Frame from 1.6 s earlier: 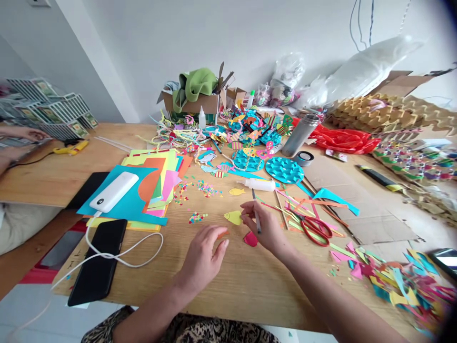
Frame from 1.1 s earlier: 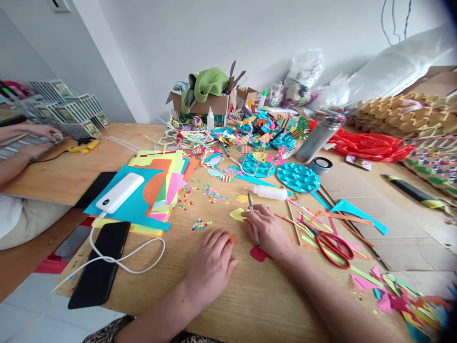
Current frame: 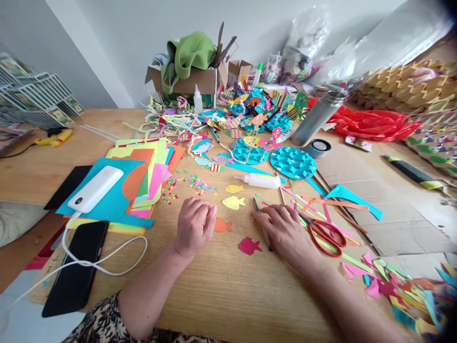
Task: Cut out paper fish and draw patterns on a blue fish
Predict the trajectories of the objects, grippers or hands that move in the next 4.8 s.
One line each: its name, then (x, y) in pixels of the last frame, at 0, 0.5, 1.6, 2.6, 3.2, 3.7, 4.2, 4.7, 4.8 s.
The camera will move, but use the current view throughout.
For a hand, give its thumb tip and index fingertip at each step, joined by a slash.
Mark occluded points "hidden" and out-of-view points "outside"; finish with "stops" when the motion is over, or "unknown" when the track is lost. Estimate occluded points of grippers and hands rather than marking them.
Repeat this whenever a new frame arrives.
red paper fish: (249, 246) (243, 248) (233, 248) (233, 248) (233, 248) (233, 248) hidden hidden hidden
glue bottle with yellow label: (261, 180) (261, 180) (261, 180) (254, 179) (274, 172) (278, 189) (274, 192) (274, 196) (273, 196)
left hand: (213, 208)/(215, 216) (211, 212)/(218, 220) (229, 227)/(228, 231) (235, 232)/(236, 214) (235, 229)/(234, 214) (239, 231)/(234, 209) (249, 232)/(238, 210) (244, 229)/(237, 209) (244, 229)/(237, 210)
right hand: (268, 222)/(253, 215) (255, 268)/(240, 263) (286, 214)/(279, 209) (259, 185)/(255, 174) (268, 184)/(268, 170) (283, 186)/(275, 182) (280, 190)/(283, 187) (283, 190)/(282, 191) (281, 191)/(282, 191)

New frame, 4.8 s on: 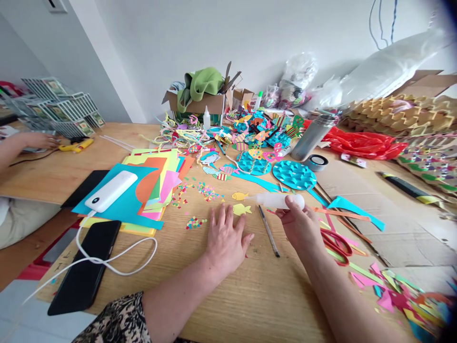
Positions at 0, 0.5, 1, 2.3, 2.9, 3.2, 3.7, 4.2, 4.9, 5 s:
glue bottle with yellow label: (279, 201) (275, 203) (269, 205) (266, 208) (266, 208) (266, 208) (266, 208) (266, 209) (270, 207) (274, 205)
right hand: (287, 196)/(287, 197) (278, 200)/(281, 197) (267, 205)/(274, 198) (263, 209)/(272, 201) (263, 210)/(270, 201) (262, 211)/(269, 202) (263, 211)/(270, 202) (263, 210)/(270, 202) (269, 205)/(276, 201) (276, 201)/(278, 203)

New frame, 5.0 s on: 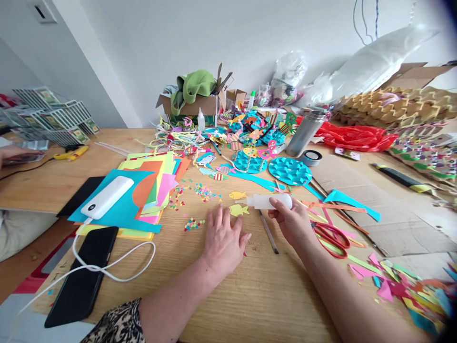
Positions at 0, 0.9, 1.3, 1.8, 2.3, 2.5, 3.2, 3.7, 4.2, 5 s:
glue bottle with yellow label: (269, 202) (273, 200) (248, 222) (249, 240) (253, 250) (262, 258) (263, 250) (263, 252) (263, 257) (270, 264)
bunch of colored paper scraps: hidden hidden hidden outside (441, 308) (444, 314) (287, 236) (291, 246) (291, 255) (305, 264)
left hand: (249, 233)/(242, 217) (248, 229)/(244, 212) (253, 227)/(251, 214) (256, 232)/(250, 229) (267, 245)/(256, 241) (277, 257)/(264, 254) (277, 263)/(265, 255) (277, 266)/(265, 256) (275, 269)/(266, 255) (280, 281)/(270, 262)
right hand: (271, 198)/(275, 200) (278, 192)/(278, 193) (263, 218)/(246, 219) (404, 288)/(395, 279) (436, 322)/(430, 329) outside (301, 243)/(295, 242) (309, 247)/(301, 251) (296, 244)/(294, 239) (309, 251)/(314, 248)

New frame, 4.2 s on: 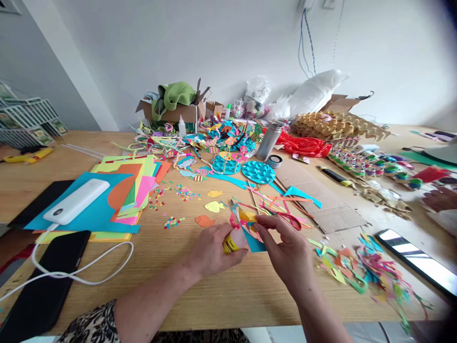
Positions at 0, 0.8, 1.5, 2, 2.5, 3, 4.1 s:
glue bottle with yellow label: (235, 241) (240, 246) (240, 248) (240, 250) (231, 231) (210, 219) (219, 226)
bunch of colored paper scraps: (251, 229) (258, 232) (262, 238) (265, 242) (347, 249) (322, 248) (322, 248)
left hand: (243, 249)/(237, 239) (248, 258)/(240, 244) (245, 259)/(241, 246) (246, 259)/(243, 246) (241, 242)/(234, 238) (216, 211)/(213, 215) (229, 217)/(225, 220)
right hand: (257, 224)/(256, 220) (265, 228)/(270, 225) (272, 231)/(274, 226) (285, 236)/(285, 231) (367, 254)/(366, 245) (251, 250)/(235, 238) (312, 261)/(308, 255)

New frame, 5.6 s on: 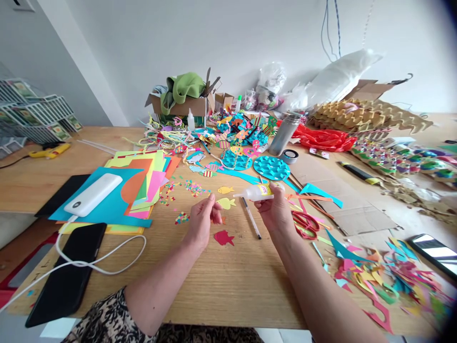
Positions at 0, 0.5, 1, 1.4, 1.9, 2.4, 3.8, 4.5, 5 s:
glue bottle with yellow label: (260, 192) (259, 190) (263, 190) (263, 190) (264, 191) (264, 191) (270, 196) (273, 197) (266, 200)
right hand: (269, 182)/(268, 186) (267, 179)/(262, 184) (270, 178)/(268, 185) (270, 179)/(269, 185) (269, 179)/(269, 186) (271, 180)/(270, 186) (275, 185)/(272, 196) (275, 188)/(272, 198) (269, 187)/(263, 198)

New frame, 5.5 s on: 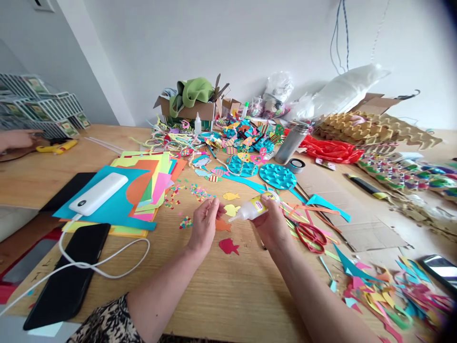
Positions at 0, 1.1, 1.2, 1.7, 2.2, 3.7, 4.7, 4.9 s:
clear ballpoint pen: (264, 246) (264, 246) (264, 246) (264, 246) (264, 246) (264, 246) (261, 210) (258, 222)
glue bottle with yellow label: (254, 208) (242, 204) (242, 204) (242, 203) (242, 202) (219, 202) (214, 202) (211, 200)
left hand: (219, 198)/(225, 210) (209, 197)/(229, 199) (209, 198)/(229, 200) (209, 198)/(227, 201) (211, 194)/(229, 201) (222, 201)/(224, 199) (212, 194)/(219, 200) (208, 194)/(215, 197)
right hand: (259, 195)/(262, 196) (257, 177)/(245, 195) (257, 177)/(246, 194) (254, 179)/(245, 194) (257, 174)/(244, 192) (308, 232)/(307, 232) (256, 223)/(260, 232) (260, 233)/(261, 245)

